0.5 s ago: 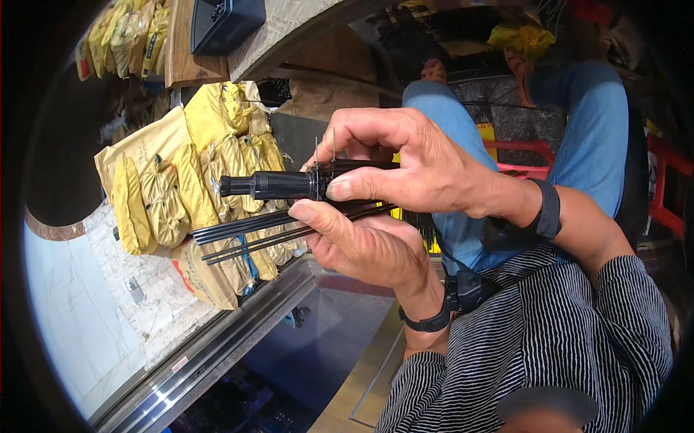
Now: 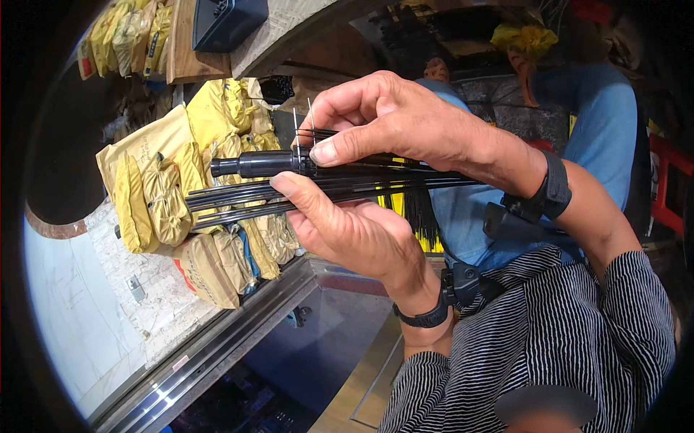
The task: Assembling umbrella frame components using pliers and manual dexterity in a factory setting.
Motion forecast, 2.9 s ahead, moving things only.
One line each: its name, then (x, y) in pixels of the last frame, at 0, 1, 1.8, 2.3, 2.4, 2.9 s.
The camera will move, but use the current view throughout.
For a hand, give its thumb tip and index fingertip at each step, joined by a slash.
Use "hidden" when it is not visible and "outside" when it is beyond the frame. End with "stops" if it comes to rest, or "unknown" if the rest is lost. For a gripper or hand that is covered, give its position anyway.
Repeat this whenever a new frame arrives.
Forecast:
black umbrella runner with wired ribs: (295, 163) (286, 194) (332, 200) (333, 202) (334, 202) (336, 209)
bundle of thin black umbrella ribs: (320, 193) (279, 232) (322, 227) (321, 227) (322, 226) (327, 245)
left hand: (272, 185)/(282, 149) (287, 211)/(295, 165) (330, 212)/(334, 184) (330, 217)/(329, 186) (331, 218)/(330, 185) (334, 232)/(338, 187)
right hand: (319, 160)/(309, 151) (341, 198)/(315, 162) (379, 198)/(375, 174) (378, 200)/(374, 176) (380, 201)/(374, 179) (379, 206)/(367, 187)

